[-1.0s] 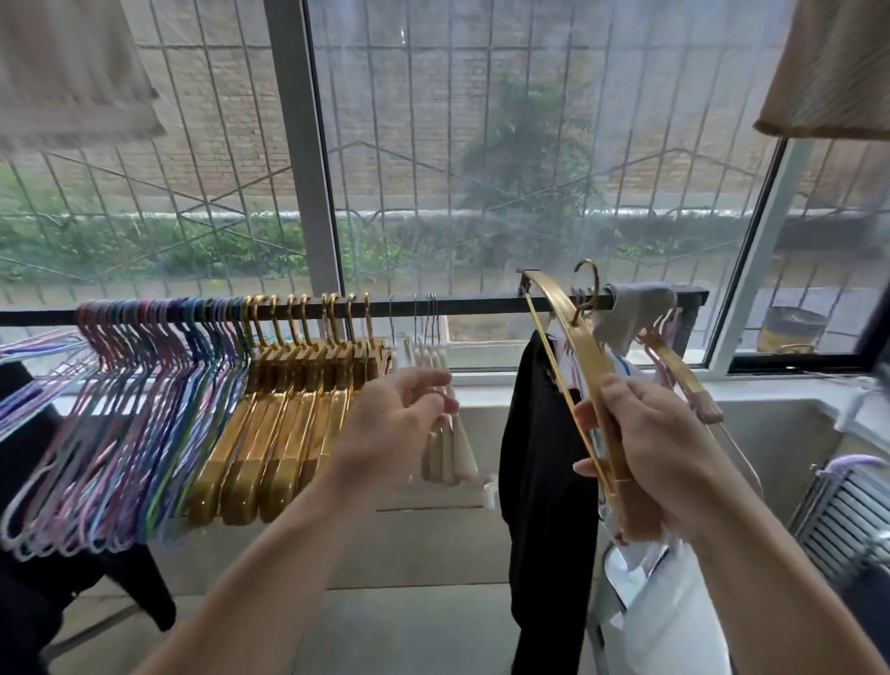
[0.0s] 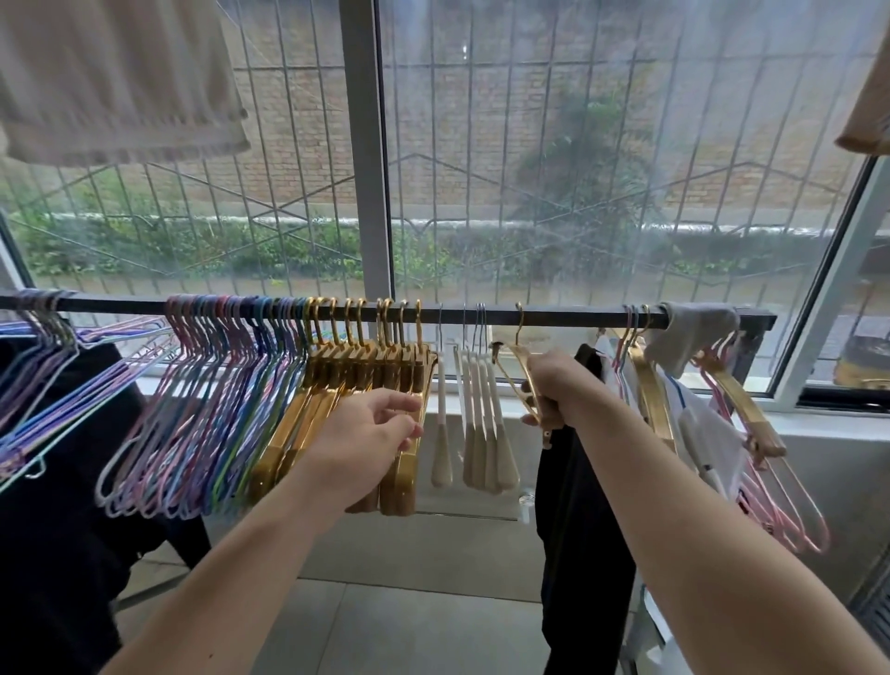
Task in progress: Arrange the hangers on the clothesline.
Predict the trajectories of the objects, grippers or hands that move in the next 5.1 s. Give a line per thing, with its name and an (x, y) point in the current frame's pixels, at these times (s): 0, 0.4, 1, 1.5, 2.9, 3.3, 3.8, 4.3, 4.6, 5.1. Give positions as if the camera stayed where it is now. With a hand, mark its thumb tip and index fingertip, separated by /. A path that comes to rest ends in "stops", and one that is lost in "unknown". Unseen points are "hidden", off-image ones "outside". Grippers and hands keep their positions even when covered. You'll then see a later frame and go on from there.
single gold hanger: (533, 379) (523, 382) (522, 386) (522, 386) (522, 386) (522, 386) (522, 386) (522, 386) (522, 386) (507, 389)
large bunch of multicolored wire hangers: (211, 411) (211, 411) (211, 411) (207, 400) (80, 382) (117, 394) (45, 394) (112, 399) (110, 397) (114, 373)
bunch of gold hangers: (350, 397) (350, 397) (350, 397) (350, 397) (350, 397) (350, 397) (350, 397) (335, 414) (303, 413) (319, 416)
small bunch of purple and blue wire hangers: (56, 383) (56, 383) (56, 383) (56, 383) (56, 383) (11, 405) (35, 365) stops
left hand: (409, 416)/(422, 404) (395, 435)/(408, 424) (171, 411)/(176, 391) (166, 373)/(177, 376) (37, 320)/(32, 277) (69, 323)/(77, 277) (101, 322)/(109, 272) (164, 310)/(184, 282) (232, 323)/(240, 279) (282, 332)/(281, 279)
right hand: (530, 375)/(527, 380) (531, 356)/(526, 386) (284, 390)/(289, 393) (235, 392)/(272, 373) (110, 336)/(145, 297) (204, 324)/(241, 296) (234, 318)/(251, 281) (321, 307)/(359, 288) (286, 307)/(322, 281) (423, 299)/(445, 291)

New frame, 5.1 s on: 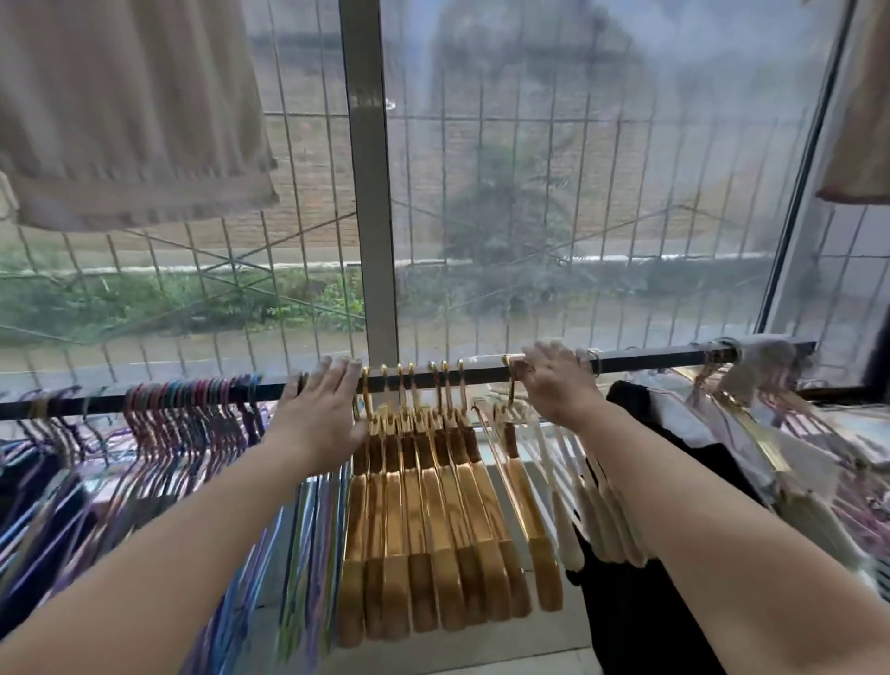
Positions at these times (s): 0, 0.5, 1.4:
bunch of gold hangers: (434, 508) (442, 508) (453, 510)
bunch of white hangers: (584, 473) (554, 481) (556, 496)
left hand: (366, 412)/(354, 349) (387, 398)/(394, 341) (412, 417)/(406, 353)
right hand: (519, 357)/(526, 345) (553, 345)/(560, 333) (474, 392)/(466, 347)

